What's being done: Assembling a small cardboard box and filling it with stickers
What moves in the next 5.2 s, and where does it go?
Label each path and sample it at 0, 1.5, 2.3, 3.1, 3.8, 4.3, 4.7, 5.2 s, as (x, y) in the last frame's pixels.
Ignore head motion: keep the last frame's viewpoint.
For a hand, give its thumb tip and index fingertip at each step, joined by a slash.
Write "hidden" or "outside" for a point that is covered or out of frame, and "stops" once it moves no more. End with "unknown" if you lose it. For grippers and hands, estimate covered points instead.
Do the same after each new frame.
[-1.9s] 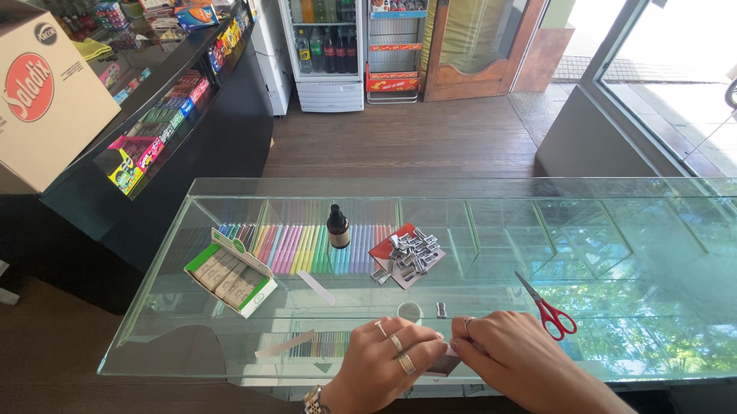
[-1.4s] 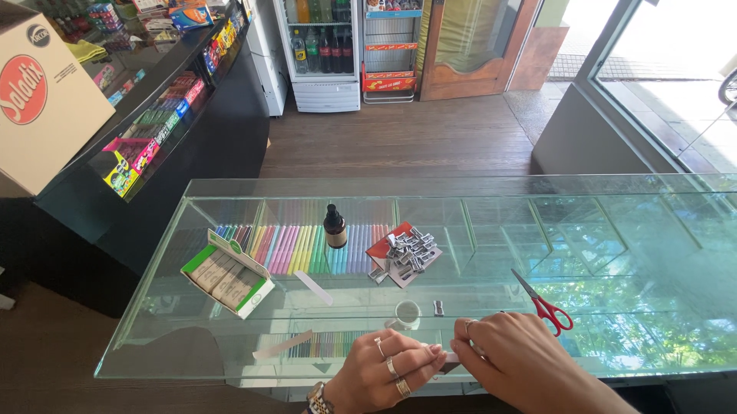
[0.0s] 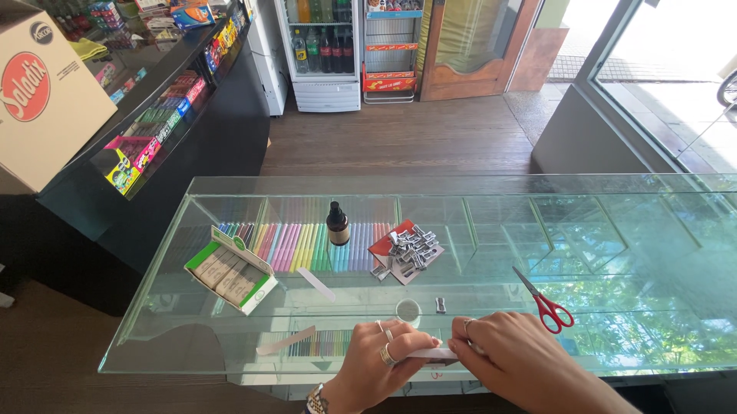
right hand: (450, 340)/(473, 359) (449, 345)/(472, 358) (447, 337)/(476, 352) (451, 330)/(487, 355) (470, 346)/(468, 340) (479, 352)/(477, 358) (473, 355)/(476, 355) (461, 355)/(473, 347)

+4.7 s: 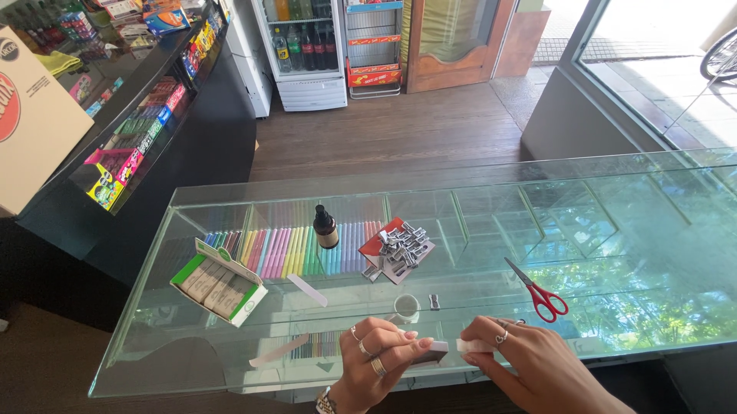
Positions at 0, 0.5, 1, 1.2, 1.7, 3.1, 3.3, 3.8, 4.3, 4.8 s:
small white cardboard box: (427, 353) (428, 350) (407, 347) (397, 344) (396, 350) (397, 346) (394, 339) (401, 326) (396, 325) (407, 277)
roll of clear tape: (473, 346) (470, 341) (462, 347) (460, 354) (457, 350) (450, 371) (411, 361) (421, 353) (425, 368) (418, 352)
left hand: (424, 344)/(427, 341) (425, 342)/(423, 342) (414, 337)/(396, 334) (410, 336)/(379, 335) (408, 338)/(370, 338) (405, 334)/(372, 324) (398, 328)/(376, 317) (386, 309)/(395, 303) (401, 305)/(408, 304) (419, 355)/(389, 301)
right hand: (468, 352)/(471, 351) (457, 351)/(469, 341) (454, 355)/(453, 332) (451, 365)/(448, 347) (443, 359)/(433, 348) (441, 362)/(445, 336) (429, 361)/(440, 353) (419, 341)/(403, 318) (397, 319)/(387, 332) (404, 317)/(382, 280)

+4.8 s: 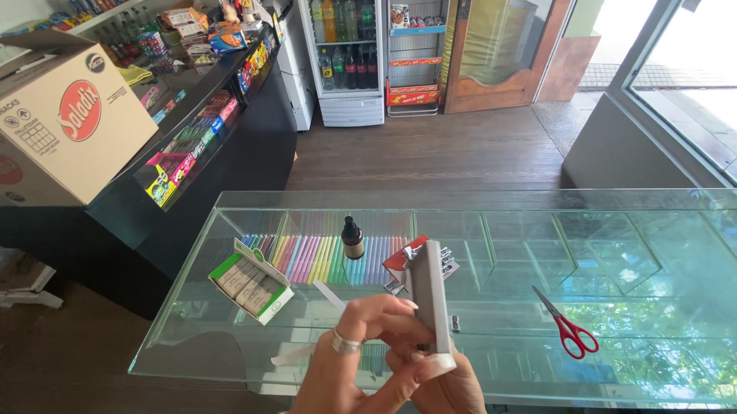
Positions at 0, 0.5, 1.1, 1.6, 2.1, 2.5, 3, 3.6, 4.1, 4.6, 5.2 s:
small white cardboard box: (428, 294) (442, 291) (445, 281) (445, 310) (435, 308) (403, 299) (420, 302) (418, 301) (418, 300) (416, 297) (427, 300)
roll of clear tape: (434, 367) (434, 359) (438, 345) (436, 360) (428, 369) (415, 367) (408, 377) (409, 364) (411, 368) (408, 362) (405, 356)
left hand: (435, 369)/(409, 314) (438, 352)/(395, 321) (428, 337)/(414, 305) (425, 354)/(406, 335) (424, 361)/(416, 329) (410, 355)/(408, 323) (414, 355)/(412, 332) (417, 356)/(400, 348) (417, 360)/(412, 349) (417, 338)/(410, 371) (417, 335)/(416, 343)
right hand: (424, 334)/(404, 296) (446, 318)/(423, 307) (443, 314)/(423, 294) (442, 325)/(454, 320) (440, 323)/(444, 321) (416, 353)/(422, 319) (420, 374)/(410, 349) (429, 348)/(431, 343) (425, 340)/(435, 338) (422, 329)/(431, 328) (470, 323)/(461, 289)

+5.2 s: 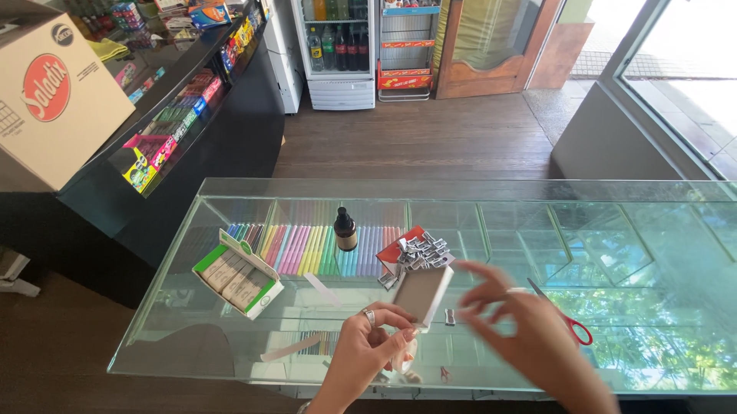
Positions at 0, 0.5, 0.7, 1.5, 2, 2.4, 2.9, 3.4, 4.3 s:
small white cardboard box: (423, 294) (439, 295) (431, 300) (458, 328) (434, 310) (423, 297) stops
roll of clear tape: (400, 351) (410, 350) (407, 351) (414, 360) (396, 359) (399, 358) (404, 352) (407, 353) (401, 349)
red-handled scissors: (564, 319) (566, 322) (564, 332) (467, 388) (456, 366) (456, 353) (453, 349) (451, 350) (478, 375)
left hand: (412, 330)/(411, 337) (411, 320)/(412, 327) (403, 327)/(405, 333) (417, 341)/(414, 349) (406, 338)/(399, 347) (405, 335)/(403, 340) (407, 336)/(406, 340) (413, 336)/(415, 335) (408, 341)/(407, 340)
right hand: (467, 318)/(457, 283) (584, 348)/(587, 326) (599, 355)/(585, 318) outside/(461, 402) (463, 387)/(437, 323) (468, 378)/(432, 331) (458, 367)/(431, 356) (449, 368)/(434, 362) (490, 395)/(468, 351)

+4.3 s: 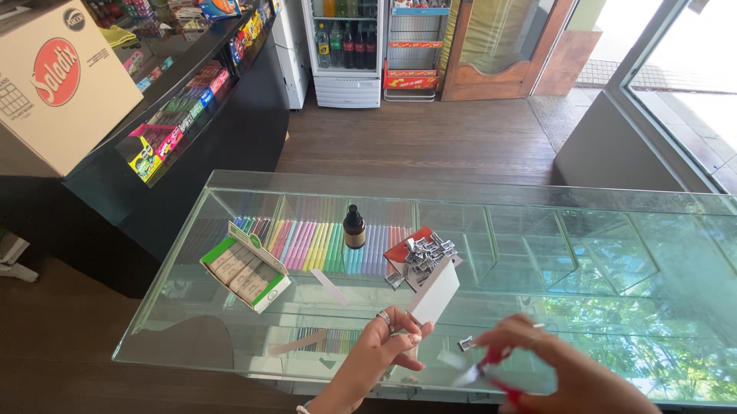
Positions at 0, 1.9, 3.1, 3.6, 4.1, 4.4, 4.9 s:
small white cardboard box: (434, 293) (446, 306) (452, 304) (434, 316) (453, 337) (404, 336) (417, 339)
roll of clear tape: (408, 345) hidden (298, 385) (300, 386) stops
red-handled scissors: (486, 373) (536, 295) stops
metal pencil sharpener: (466, 343) (466, 343) (466, 343) (466, 343) (466, 343) (466, 344) (472, 303)
right hand: (495, 393)/(475, 349) (424, 334)/(432, 282) (438, 352)/(441, 278) (473, 320)/(457, 296) (470, 348)/(471, 289) (463, 352)/(464, 331) (550, 316)/(551, 288)

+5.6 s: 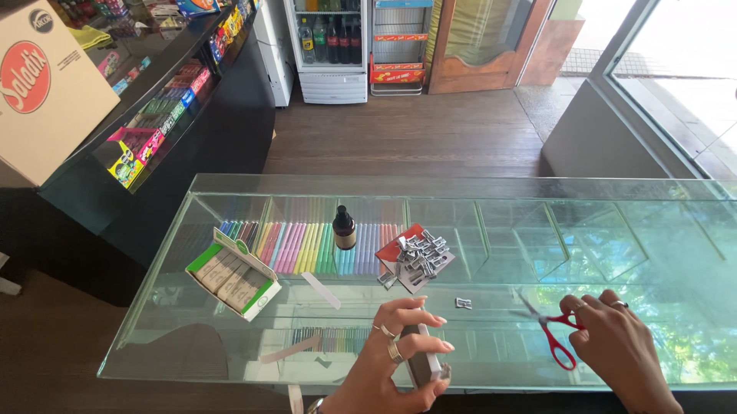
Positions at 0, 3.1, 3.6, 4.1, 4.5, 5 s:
small white cardboard box: (420, 356) (410, 404) (407, 393) (403, 405) outside (414, 413)
red-handled scissors: (549, 325) hidden hidden hidden outside (489, 408)
left hand: (445, 378)/(447, 355) outside outside outside/(486, 399) outside/(497, 371) outside/(500, 371)

